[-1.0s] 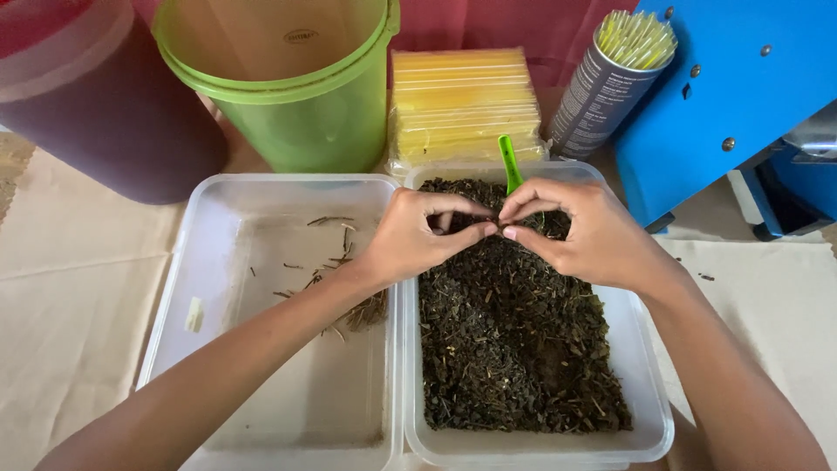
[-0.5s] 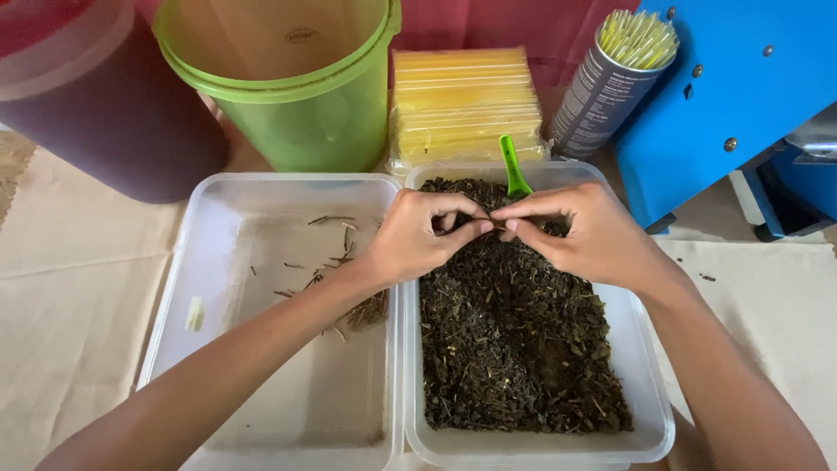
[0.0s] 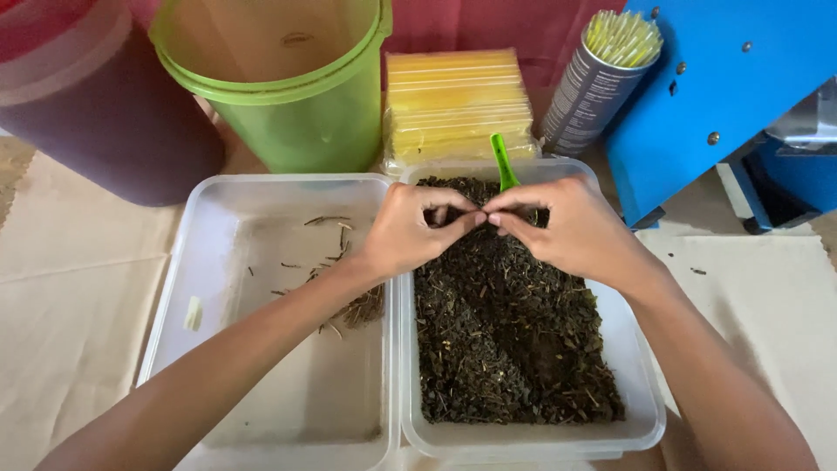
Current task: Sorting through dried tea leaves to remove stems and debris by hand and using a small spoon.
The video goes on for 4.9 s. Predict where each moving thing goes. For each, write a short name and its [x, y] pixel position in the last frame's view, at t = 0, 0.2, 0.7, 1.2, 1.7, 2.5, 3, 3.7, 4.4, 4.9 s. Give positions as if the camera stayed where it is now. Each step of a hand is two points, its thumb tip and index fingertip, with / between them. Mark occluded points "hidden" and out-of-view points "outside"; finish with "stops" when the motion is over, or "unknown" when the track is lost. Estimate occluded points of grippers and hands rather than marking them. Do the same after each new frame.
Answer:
small green plastic spoon: [504, 166] [504, 166] [504, 166] [504, 166] [504, 166] [543, 175] [545, 245] [509, 184] [556, 216] [557, 306]
small brown tea stem: [485, 213] [483, 198] [393, 226] hidden hidden hidden hidden hidden hidden hidden
left hand: [481, 212]/[484, 208] [477, 202]/[482, 199] [392, 230]/[386, 228] [366, 234]/[350, 252] [465, 203]/[458, 226] [458, 188]/[455, 212] [459, 199]/[460, 219] stops
right hand: [503, 216]/[481, 210] [493, 201]/[477, 196] [394, 235]/[390, 226] [349, 265]/[358, 251] [471, 190]/[478, 164] [546, 177]/[515, 142] [525, 226]/[518, 200] [514, 178]/[513, 171] [560, 209]/[538, 209] [522, 283]/[518, 277]

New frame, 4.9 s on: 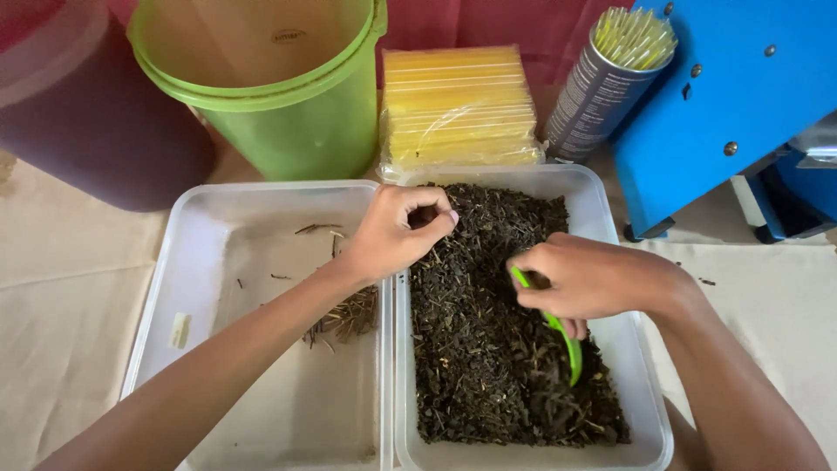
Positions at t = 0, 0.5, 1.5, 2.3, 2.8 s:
small green plastic spoon: [556, 323] [537, 273] [478, 353] [527, 239] [604, 215]
right hand: [520, 298]/[516, 290] [507, 254]/[521, 270] [476, 350]/[472, 359] [547, 224]/[529, 225] [583, 188]/[577, 173]

